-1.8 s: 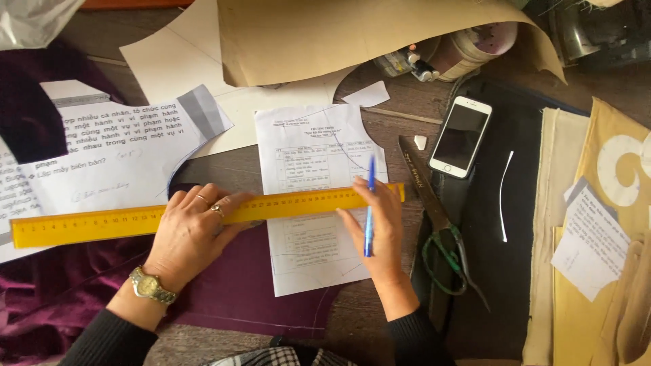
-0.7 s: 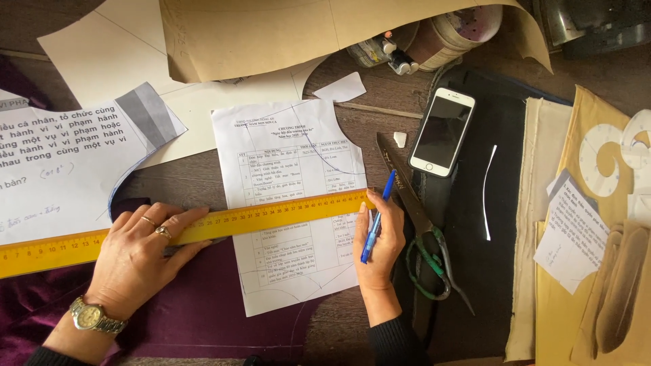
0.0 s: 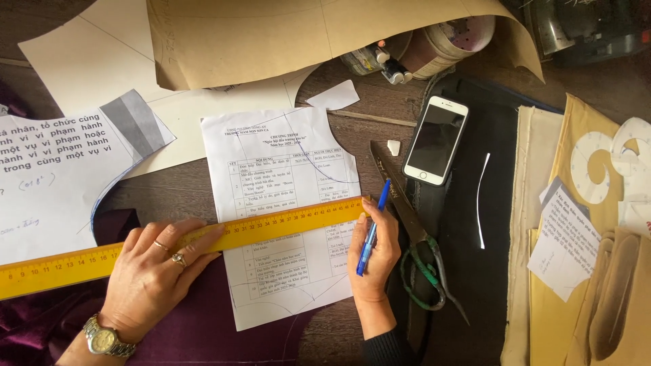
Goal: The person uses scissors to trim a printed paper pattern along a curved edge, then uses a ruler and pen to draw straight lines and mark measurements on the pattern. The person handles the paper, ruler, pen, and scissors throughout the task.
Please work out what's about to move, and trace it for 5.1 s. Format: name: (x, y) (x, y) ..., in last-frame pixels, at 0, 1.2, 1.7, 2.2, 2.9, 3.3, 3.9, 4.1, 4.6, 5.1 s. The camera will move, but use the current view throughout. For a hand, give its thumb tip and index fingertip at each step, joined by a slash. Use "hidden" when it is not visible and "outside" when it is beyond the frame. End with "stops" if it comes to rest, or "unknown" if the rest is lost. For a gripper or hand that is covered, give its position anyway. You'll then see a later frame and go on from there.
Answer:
long yellow ruler: (163, 249) (127, 263) (140, 240) (156, 235) (163, 248) (163, 245) (151, 237) (136, 239) (141, 231) (148, 231)
blue ballpoint pen: (373, 228) (373, 228) (369, 226) (365, 222) (376, 228) (375, 227) (359, 219) stops
left hand: (213, 252)/(219, 226) (213, 255)/(218, 236) (213, 242)/(221, 220) (215, 236)/(221, 217) (216, 250)/(222, 232) (216, 248)/(222, 231) (216, 233)/(223, 217) (213, 232)/(222, 217) (206, 231)/(223, 214) (207, 230)/(223, 216)
right hand: (364, 219)/(366, 206) (366, 218)/(365, 206) (363, 217)/(360, 204) (356, 217)/(355, 200) (372, 219)/(368, 205) (370, 218)/(367, 204) (349, 215)/(347, 199) stops

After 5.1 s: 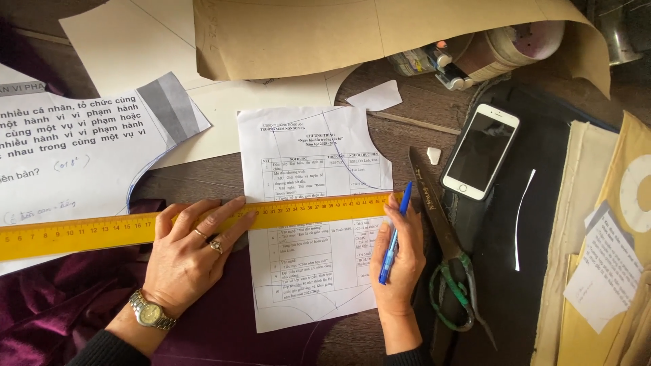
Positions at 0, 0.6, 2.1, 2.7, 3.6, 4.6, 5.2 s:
long yellow ruler: (178, 226) (181, 225) (174, 225) (180, 223) (175, 224) (189, 219) (175, 219)
blue ballpoint pen: (396, 233) (396, 233) (396, 232) (396, 232) (399, 234) (299, 179) (427, 167)
left hand: (235, 228)/(253, 215) (234, 229)/(253, 216) (234, 228)/(253, 215) (235, 226)/(254, 215) (314, 266)/(321, 211) (324, 273)/(292, 228) (315, 264)/(330, 210)
right hand: (387, 226)/(386, 210) (387, 225)/(388, 209) (387, 224)/(386, 208) (387, 223)/(388, 209) (390, 227)/(389, 210) (271, 185)/(273, 193) (408, 174)/(403, 178)

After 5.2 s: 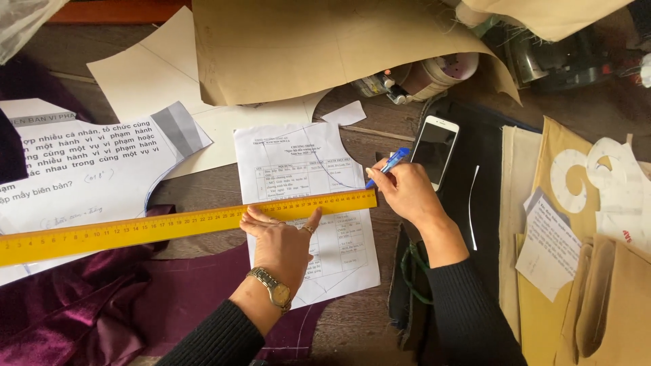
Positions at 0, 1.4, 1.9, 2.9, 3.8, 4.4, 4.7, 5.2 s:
long yellow ruler: (181, 225) (203, 271) (410, 229) (457, 172) (208, 205) (218, 258) (180, 312) (207, 317)
blue ballpoint pen: (388, 167) (388, 340) (472, 323) (492, 280) (342, 277) (381, 234) (384, 227) (385, 209)
white paper pattern with printed table: (306, 216) (306, 216) (306, 216) (277, 201) (280, 190) stops
left hand: (304, 258)/(313, 210) (213, 280)/(240, 250) (258, 243)/(232, 218) (223, 195)/(216, 184) (190, 158)/(204, 151) (208, 275)/(209, 271) (214, 284)/(210, 278) (237, 291)/(224, 301)
right hand: (373, 173)/(371, 177) (343, 342)/(372, 308) (442, 317)/(460, 296) (467, 271)/(486, 257) (317, 278)/(323, 257) (368, 236)/(366, 213) (372, 225)/(364, 207) (364, 213)/(361, 201)

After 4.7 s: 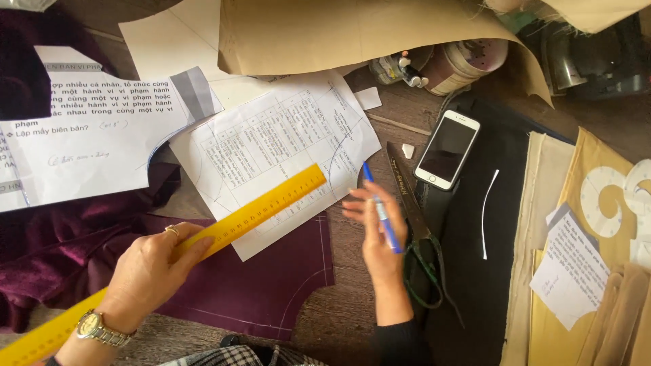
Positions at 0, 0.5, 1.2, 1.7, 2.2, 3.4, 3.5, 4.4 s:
long yellow ruler: (168, 264) (195, 276) (200, 275) (203, 273) (202, 272) (180, 254) (176, 247) (169, 232)
blue ballpoint pen: (381, 208) (386, 193) (387, 199) (387, 199) (386, 200) (374, 179) (375, 178) (362, 162)
left hand: (205, 243)/(203, 239) (227, 256)/(214, 265) (223, 259)/(211, 267) (225, 259)/(214, 266) (225, 259)/(213, 267) (212, 234)/(202, 241) (207, 229)/(195, 238) (200, 216)/(187, 228)
right hand: (369, 205)/(364, 186) (363, 194)/(362, 182) (363, 197)/(362, 196) (363, 198)/(361, 197) (363, 199)/(359, 198) (352, 174)/(348, 173) (353, 172)/(349, 170) (338, 158)/(336, 158)

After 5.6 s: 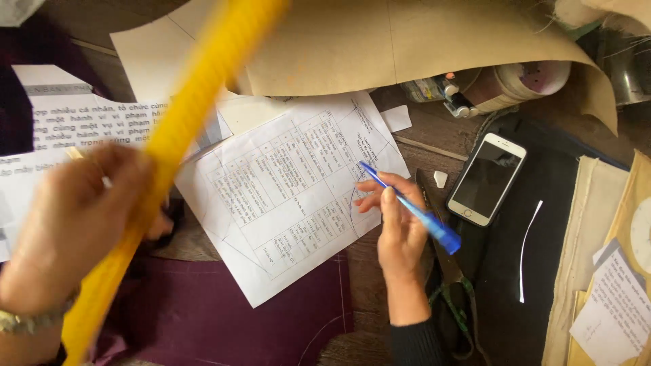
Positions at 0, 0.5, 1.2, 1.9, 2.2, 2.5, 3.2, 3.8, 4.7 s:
long yellow ruler: (163, 163) (309, 152) (355, 194) (190, 256) (152, 263) (150, 252) (169, 254) stops
blue ballpoint pen: (407, 205) (374, 267) (425, 321) (321, 255) (305, 230) (362, 211) stops
white paper pattern with printed table: (295, 191) (287, 199) (286, 202) (265, 232) stops
left hand: (149, 164)/(157, 180) (235, 141)/(225, 132) (217, 183)/(201, 192) (216, 310)/(199, 282) (261, 258)/(268, 219) (256, 237)/(258, 211) (258, 238)/(263, 214) (259, 238)/(264, 213) (257, 238)/(254, 224)
right hand: (387, 191)/(378, 179) (348, 268)/(365, 234) (390, 312)/(410, 285) (310, 257)/(300, 238) (302, 229)/(281, 215) (332, 217)/(347, 187) (348, 207)/(356, 190) stops

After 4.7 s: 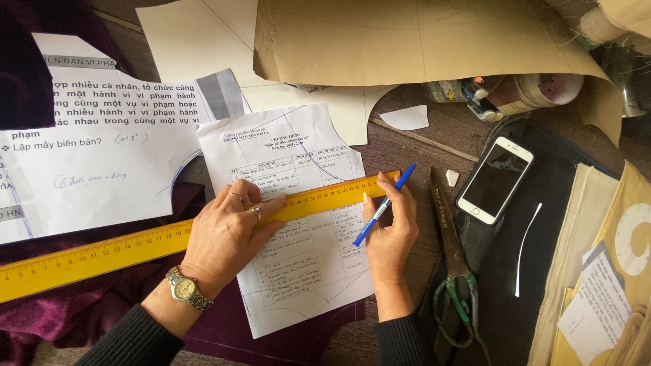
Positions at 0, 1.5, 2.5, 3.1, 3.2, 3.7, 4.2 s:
long yellow ruler: (193, 235) (193, 234) (191, 235) (191, 233) (190, 233) (192, 233) (182, 254)
blue ballpoint pen: (384, 204) (417, 205) (391, 161) (404, 156) (406, 155) (336, 171) (341, 257)
left hand: (278, 225)/(274, 211) (277, 225)/(276, 210) (275, 223)/(279, 203) (275, 224)/(279, 203) (275, 223)/(279, 202) (278, 223)/(277, 206) (294, 274)/(308, 232)
right hand: (366, 198)/(377, 182) (405, 190)/(408, 169) (365, 165)/(359, 172) (380, 156)/(376, 166) (384, 154)/(379, 166) (313, 178)/(313, 186) (313, 264)/(313, 232)

